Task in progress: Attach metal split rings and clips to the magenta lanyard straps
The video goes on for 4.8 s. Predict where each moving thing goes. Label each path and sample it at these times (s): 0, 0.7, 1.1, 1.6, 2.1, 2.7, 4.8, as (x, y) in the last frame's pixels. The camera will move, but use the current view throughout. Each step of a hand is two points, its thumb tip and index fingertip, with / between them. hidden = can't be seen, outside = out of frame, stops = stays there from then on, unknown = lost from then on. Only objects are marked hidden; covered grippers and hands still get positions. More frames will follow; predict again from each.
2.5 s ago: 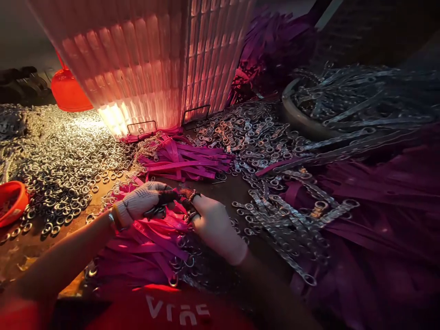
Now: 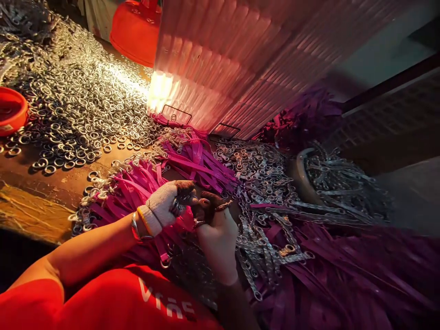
handful of metal split rings: (179, 206) (188, 205) (192, 205) (199, 180) hidden hidden (188, 221)
left hand: (197, 191)/(195, 195) (200, 203)/(198, 206) (214, 191)/(209, 195) (206, 163)/(205, 168) (230, 175)/(226, 170) (235, 185)/(228, 188) (211, 215)/(217, 209)
right hand: (196, 209)/(197, 196) (207, 211)/(200, 198) (212, 204)/(207, 215) (171, 232)/(165, 215) (179, 152)/(177, 152) (240, 214)/(230, 202) (239, 237)/(233, 227)

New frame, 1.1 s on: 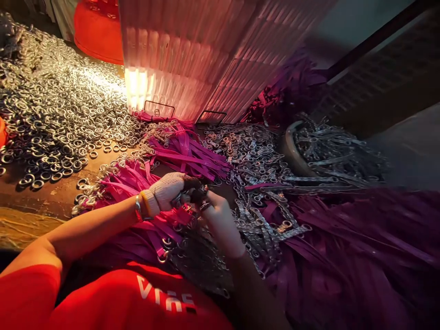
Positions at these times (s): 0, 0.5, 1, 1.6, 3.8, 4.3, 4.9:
handful of metal split rings: (180, 199) (185, 174) hidden hidden (176, 216) (173, 217) hidden
left hand: (200, 182)/(194, 186) (189, 156)/(187, 160) (217, 163)/(213, 159) (222, 172)/(216, 176) (198, 206)/(204, 200) (190, 204)/(194, 201) (197, 219)/(193, 218)
right hand: (198, 195)/(196, 207) (161, 229)/(154, 213) (149, 150)/(148, 150) (230, 200)/(219, 190) (235, 223)/(228, 214) (211, 221)/(202, 206) (204, 222)/(191, 201)

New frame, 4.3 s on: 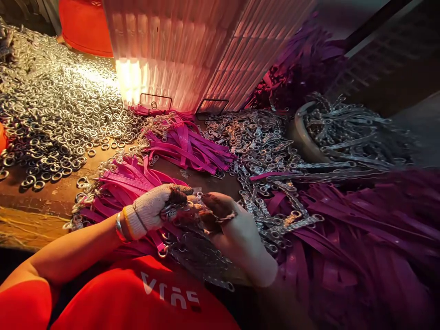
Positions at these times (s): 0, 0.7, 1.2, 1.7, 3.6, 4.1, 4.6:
handful of metal split rings: (170, 212) hidden hidden hidden hidden (155, 208) (171, 208)
silver metal clip strip: hidden hidden hidden hidden hidden (246, 231) (195, 216)
left hand: (187, 198)/(192, 194) (193, 213)/(189, 212) (210, 188)/(211, 190) (207, 174)/(215, 173) (144, 163)/(148, 169) (176, 195)/(180, 196) (184, 216)/(187, 205)
right hand: (210, 214)/(200, 199) (203, 215)/(189, 195) (219, 201)/(219, 212) (227, 197)/(220, 187) (241, 212)/(239, 208) (246, 208)/(242, 204) (188, 210)/(183, 195)

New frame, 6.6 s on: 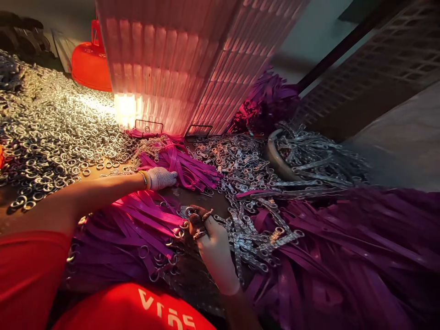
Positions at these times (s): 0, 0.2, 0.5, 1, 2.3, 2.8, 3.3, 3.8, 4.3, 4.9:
handful of metal split rings: hidden hidden (156, 222) hidden hidden hidden hidden (129, 266) hidden hidden
magenta lanyard strap: hidden hidden (180, 197) (175, 198) (173, 203) (151, 211) hidden hidden hidden hidden
silver metal clip strip: (195, 229) (196, 223) (181, 216) (179, 225) (185, 232) (193, 237) hidden hidden hidden hidden
silver metal clip strip: hidden hidden hidden hidden hidden hidden hidden (174, 272) (180, 246) (193, 230)
right hand: (194, 222)/(186, 209) (198, 225)/(186, 208) (190, 227)/(180, 223) (187, 232)/(182, 232) (193, 241)/(186, 233) (197, 251)/(195, 244) (236, 244)/(236, 242) (179, 259)/(174, 249) (184, 254)/(175, 239) (195, 232)/(197, 235)

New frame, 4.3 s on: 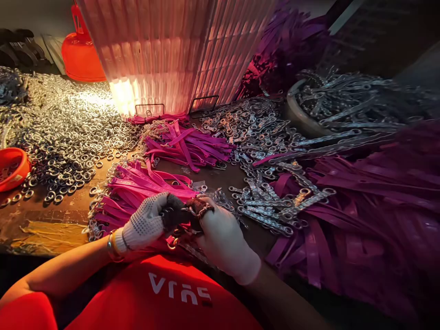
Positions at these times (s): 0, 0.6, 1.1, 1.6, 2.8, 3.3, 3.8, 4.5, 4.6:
magenta lanyard strap: hidden hidden hidden hidden (165, 169) (162, 173) (165, 187) hidden hidden
silver metal clip strip: (192, 214) (204, 199) (216, 180) (220, 175) (189, 191) (187, 197) (201, 200) hidden hidden
left hand: (185, 212)/(182, 214) (200, 187)/(200, 190) unknown
right hand: (198, 222)/(187, 210) (206, 201)/(209, 204) (218, 179)/(210, 181) (220, 172)/(215, 179) (199, 197)/(194, 204) (195, 209)/(191, 206) (197, 213)/(199, 211) (255, 217)/(245, 218) (249, 208)/(240, 202)

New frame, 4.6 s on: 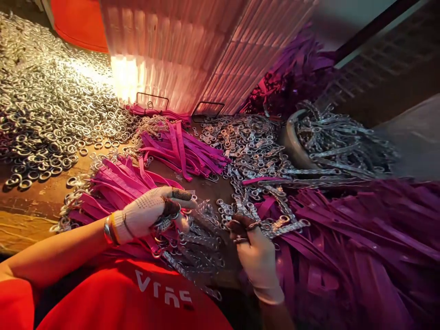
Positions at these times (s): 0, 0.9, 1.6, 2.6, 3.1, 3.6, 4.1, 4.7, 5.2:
handful of metal split rings: (166, 221) hidden (139, 237) (154, 203) (160, 189) hidden hidden (141, 194) (155, 217)
magenta lanyard strap: hidden hidden hidden hidden (162, 154) (150, 170) (161, 184) hidden hidden
silver metal clip strip: (234, 231) (200, 222) (173, 225) (207, 199) (189, 197) (178, 209) (180, 209) hidden hidden
bunch of silver metal clip strips: (285, 226) (285, 226) (285, 226) (285, 226) (285, 226) (285, 226) (285, 226) (267, 212) (276, 225)
left hand: (187, 208)/(193, 200) (156, 209)/(163, 205) (166, 223)/(156, 228) (178, 168)/(179, 169) (180, 177)/(174, 186) (162, 206)/(170, 208) (159, 211)/(165, 216) (156, 173)/(164, 181) (179, 197)/(175, 211)
right hand: (234, 226)/(226, 219) (190, 215)/(196, 205) (190, 223)/(180, 217) (209, 197)/(198, 192) (197, 203)/(186, 199) (191, 216)/(180, 214) (189, 225)/(179, 223) (261, 191)/(258, 188) (274, 185)/(273, 187)

